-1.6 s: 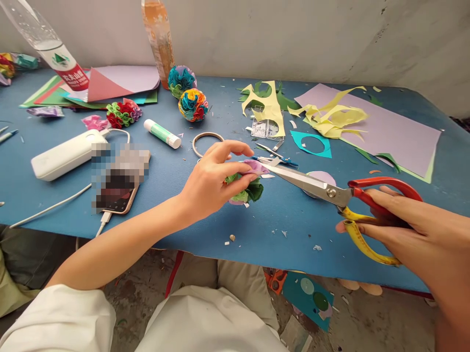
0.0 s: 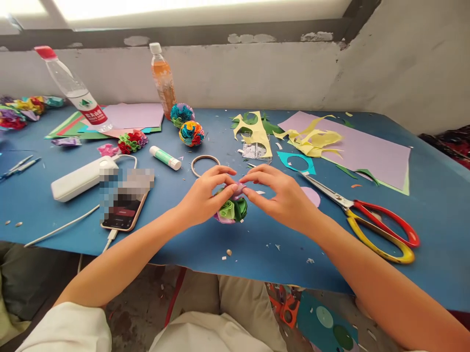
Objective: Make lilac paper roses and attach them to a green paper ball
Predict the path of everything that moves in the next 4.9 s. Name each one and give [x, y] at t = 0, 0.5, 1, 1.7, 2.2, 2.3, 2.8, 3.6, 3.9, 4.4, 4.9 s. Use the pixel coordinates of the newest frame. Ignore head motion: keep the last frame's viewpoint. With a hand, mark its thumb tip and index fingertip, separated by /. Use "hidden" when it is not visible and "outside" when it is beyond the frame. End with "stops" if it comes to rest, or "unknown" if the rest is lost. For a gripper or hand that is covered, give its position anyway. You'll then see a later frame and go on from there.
left hand: [237, 185]/[236, 192] [238, 187]/[241, 189] [241, 193]/[240, 196] [242, 196]/[242, 199] [240, 193]/[244, 195] [241, 194]/[243, 195] [237, 191]/[239, 195] [217, 172]/[215, 178] [207, 166]/[215, 166] [238, 209]/[228, 192] [232, 206]/[233, 195]
right hand: [243, 189]/[239, 183] [247, 194]/[246, 193] [244, 195]/[241, 195] [246, 196]/[241, 198] [246, 195]/[242, 196] [245, 196]/[241, 195] [243, 195]/[239, 193] [244, 193]/[243, 191] [245, 195]/[241, 194] [243, 205]/[242, 202] [247, 201]/[241, 203]

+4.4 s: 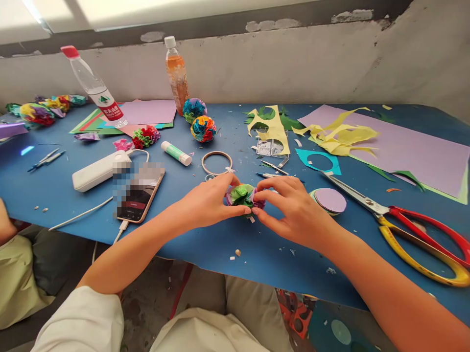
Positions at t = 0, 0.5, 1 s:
left hand: [250, 209]/[240, 191] [244, 206]/[245, 194] [249, 209]/[250, 204]

